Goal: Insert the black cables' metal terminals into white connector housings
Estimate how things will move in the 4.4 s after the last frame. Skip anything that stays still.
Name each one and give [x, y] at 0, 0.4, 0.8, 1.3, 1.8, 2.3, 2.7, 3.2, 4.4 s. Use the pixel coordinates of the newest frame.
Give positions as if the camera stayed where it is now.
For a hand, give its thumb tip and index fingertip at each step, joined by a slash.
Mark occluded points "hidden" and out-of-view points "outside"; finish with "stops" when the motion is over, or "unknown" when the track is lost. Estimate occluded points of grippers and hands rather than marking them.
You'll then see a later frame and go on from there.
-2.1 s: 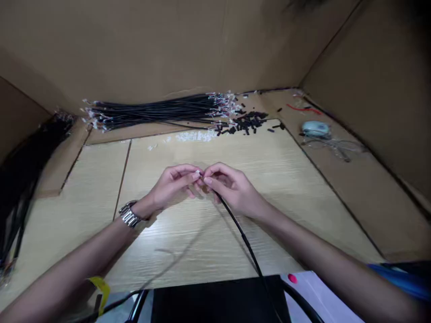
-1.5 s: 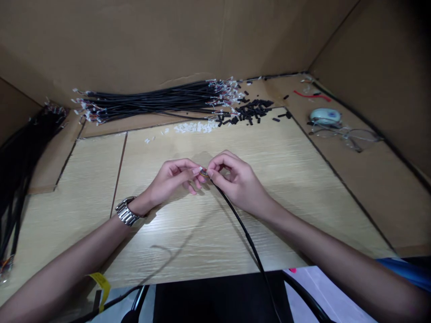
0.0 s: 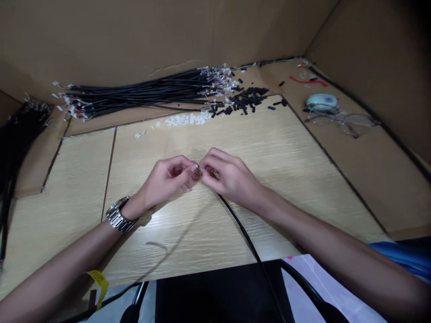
black cable with wire terminals: [248, 239] [248, 239] [243, 237] [243, 237] [242, 237] [243, 238] [242, 238] [240, 234] [237, 232]
left hand: [199, 169]/[198, 174] [196, 175]/[195, 179] [194, 169]/[194, 175] [193, 169]/[193, 174] [193, 170]/[193, 175] [194, 174]/[193, 178] [194, 169]/[190, 175] [196, 173]/[192, 179] [198, 178]/[192, 189]
right hand: [203, 170]/[201, 175] [203, 174]/[202, 180] [199, 172]/[199, 177] [197, 172]/[199, 177] [197, 172]/[199, 177] [195, 171]/[195, 176] [201, 175]/[200, 182] [202, 178]/[203, 185] [202, 178]/[201, 186]

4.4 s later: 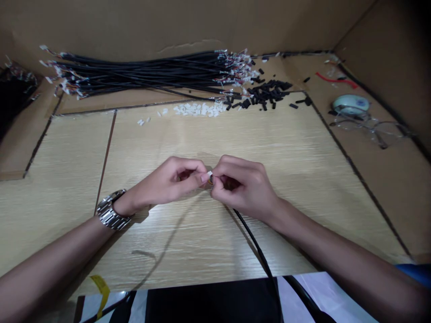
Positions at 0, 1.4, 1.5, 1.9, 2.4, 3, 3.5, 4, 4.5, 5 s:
white connector housing: [209, 173] [205, 163] [205, 163] [205, 163] [205, 166] [207, 167] [205, 167] [206, 170] [206, 170] [201, 159]
left hand: [212, 178]/[202, 190] [208, 165]/[203, 181] [208, 165]/[203, 179] [208, 164]/[204, 180] [207, 167]/[200, 183] [206, 168]/[201, 184] [205, 166]/[197, 184] [206, 170]/[195, 187] [207, 170]/[195, 187] [201, 160]/[196, 177]
right hand: [215, 179]/[213, 188] [213, 171]/[213, 176] [213, 171]/[212, 176] [214, 172]/[214, 182] [211, 175]/[208, 184] [212, 178]/[208, 187] [212, 176]/[210, 187] [209, 177]/[208, 186] [210, 177]/[207, 184] [211, 185]/[203, 183]

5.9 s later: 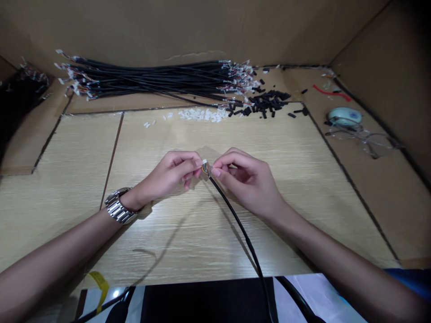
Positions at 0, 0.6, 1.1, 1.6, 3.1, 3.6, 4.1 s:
black cable with wire terminals: [249, 242] [250, 245] [250, 244] [251, 245] [176, 186] [134, 171] [169, 162]
white connector housing: [204, 161] [207, 165] [207, 166] [207, 169] outside outside outside
left hand: [202, 162]/[198, 178] [206, 166]/[202, 181] [205, 167]/[199, 183] [207, 172]/[199, 186] outside outside outside
right hand: [213, 171]/[213, 174] [214, 178]/[217, 183] [216, 178]/[216, 184] [214, 178]/[214, 183] [261, 280]/[212, 262] [246, 222]/[211, 231] [238, 204]/[219, 210]

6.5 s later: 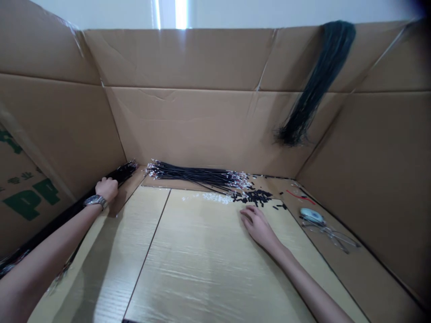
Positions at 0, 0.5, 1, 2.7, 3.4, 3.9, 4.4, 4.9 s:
black cable with wire terminals: hidden [59, 187] hidden [213, 234] [217, 245] [221, 238] [220, 242] [219, 246]
short black sleeve tube: hidden hidden hidden hidden hidden [269, 194] [262, 200] [263, 202]
left hand: [122, 177]/[120, 172] [67, 144]/[70, 149] unknown
right hand: [243, 216]/[239, 214] [248, 222]/[243, 220] [231, 223]/[227, 221] [254, 203]/[256, 201] [258, 202]/[253, 204] [271, 198]/[252, 189] [265, 204]/[261, 199] [268, 206]/[264, 203]

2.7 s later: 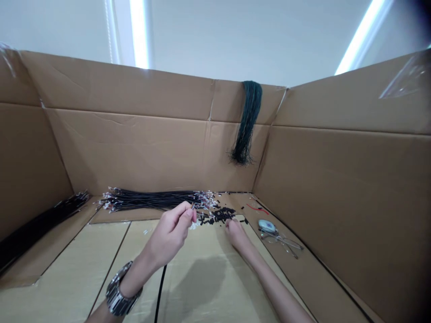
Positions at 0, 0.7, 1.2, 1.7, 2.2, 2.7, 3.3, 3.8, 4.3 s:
black cable with wire terminals: [162, 280] [155, 301] [163, 289] [157, 298] [155, 304] [159, 301] [157, 316] [171, 294] [121, 318]
short black sleeve tube: hidden hidden [208, 222] [201, 230] [201, 233] [202, 243] [210, 255] [204, 241] [200, 231]
left hand: [194, 208]/[194, 223] [200, 226]/[191, 251] [196, 226]/[192, 244] [195, 230]/[187, 249] [198, 235]/[190, 255] [197, 244]/[190, 265] [207, 252]/[200, 275] [205, 234]/[199, 244] [197, 237]/[200, 245]
right hand: [220, 223]/[222, 220] [202, 232]/[196, 235] [211, 226]/[191, 220] [206, 234]/[199, 231] [208, 236]/[200, 235] [208, 244]/[201, 244] [217, 252]/[208, 259] [214, 230]/[203, 235] [213, 228]/[204, 231]

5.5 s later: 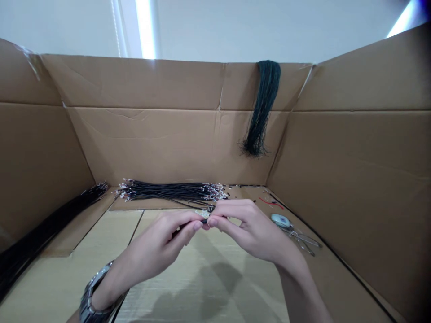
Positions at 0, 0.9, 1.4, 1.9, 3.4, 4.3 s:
black cable with wire terminals: [118, 310] [172, 290] [186, 282] [178, 275] [161, 304] [171, 271]
short black sleeve tube: hidden hidden hidden [220, 220] [215, 236] [212, 211]
left hand: [203, 226]/[209, 228] [219, 223]/[221, 232] [223, 225]/[222, 237] [206, 218]/[205, 229] [215, 236]/[211, 254] [212, 215]/[210, 225]
right hand: [207, 217]/[212, 234] [242, 208]/[244, 208] [239, 211]/[240, 210] [226, 221]/[218, 225] [225, 234]/[211, 238] [233, 196]/[229, 200]

